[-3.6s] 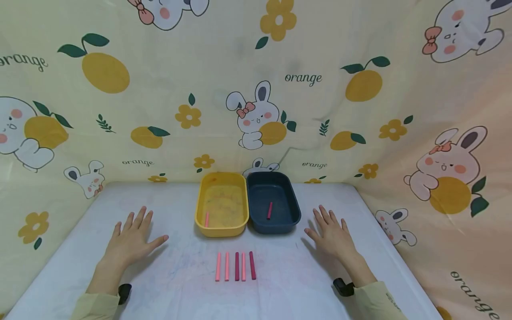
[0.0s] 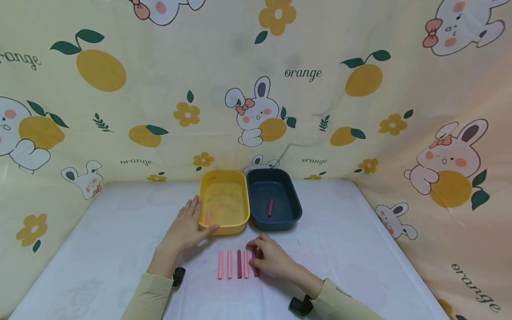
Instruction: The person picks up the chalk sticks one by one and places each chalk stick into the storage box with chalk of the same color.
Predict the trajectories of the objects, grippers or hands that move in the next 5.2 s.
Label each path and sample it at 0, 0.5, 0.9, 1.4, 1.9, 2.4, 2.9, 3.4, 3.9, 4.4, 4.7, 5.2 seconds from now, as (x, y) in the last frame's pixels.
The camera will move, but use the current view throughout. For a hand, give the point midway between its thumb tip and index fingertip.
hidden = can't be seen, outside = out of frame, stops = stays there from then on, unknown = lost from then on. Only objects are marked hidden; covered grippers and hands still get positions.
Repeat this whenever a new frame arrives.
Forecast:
dark red chalk stick: (255, 262) (256, 263) (256, 263) (258, 254) (262, 235) (262, 220) (261, 208) (262, 203) (259, 203) (257, 205) stops
right hand: (252, 255) (253, 255) (255, 254) (259, 245) (263, 227) (265, 211) (265, 201) (266, 195) (262, 196) (260, 198) stops

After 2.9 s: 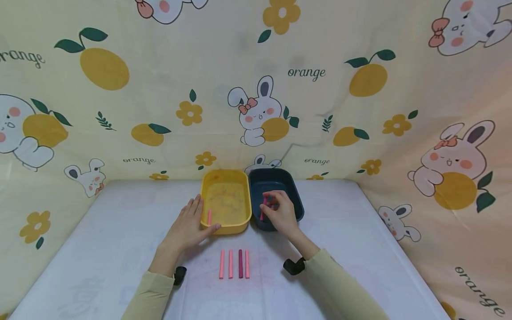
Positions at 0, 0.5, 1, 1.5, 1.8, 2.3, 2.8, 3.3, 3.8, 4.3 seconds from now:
right hand: (267, 200) (268, 195) (264, 196) (262, 198) (261, 198) (260, 200) (262, 196) (270, 197) (271, 205) (264, 222)

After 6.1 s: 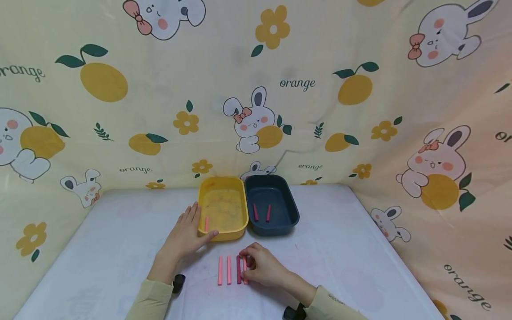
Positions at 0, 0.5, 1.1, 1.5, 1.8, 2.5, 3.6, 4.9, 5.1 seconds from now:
pink chalk stick: (245, 269) (245, 270) (245, 268) (245, 265) (244, 257) (239, 236) (225, 217) (212, 220) (212, 221)
right hand: (245, 265) (244, 264) (245, 264) (245, 259) (245, 251) (243, 227) (229, 209) (217, 212) (217, 213)

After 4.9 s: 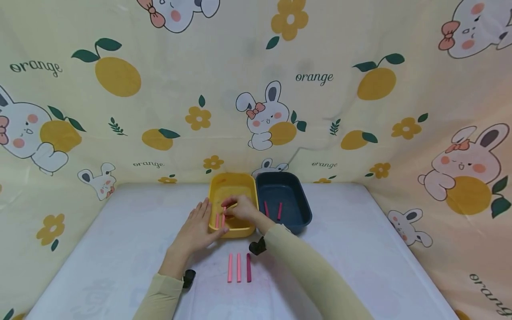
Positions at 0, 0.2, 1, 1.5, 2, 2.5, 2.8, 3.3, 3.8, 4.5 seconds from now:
right hand: (228, 209) (228, 210) (226, 213) (226, 211) (229, 207) (236, 204) (241, 209) (247, 224) (251, 244) (248, 260)

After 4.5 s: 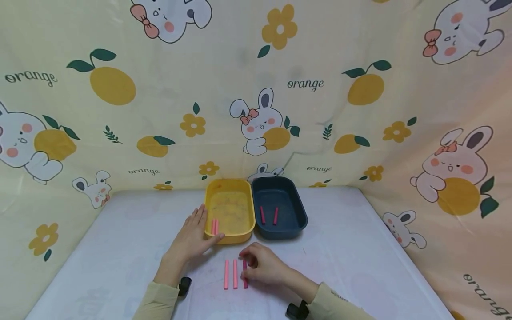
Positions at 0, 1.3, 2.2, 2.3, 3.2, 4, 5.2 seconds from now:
dark red chalk stick: (245, 274) (243, 274) (246, 266) (247, 264) (260, 238) (267, 217) (270, 213)
right hand: (244, 266) (243, 266) (246, 257) (247, 254) (262, 228) (271, 206) (273, 203)

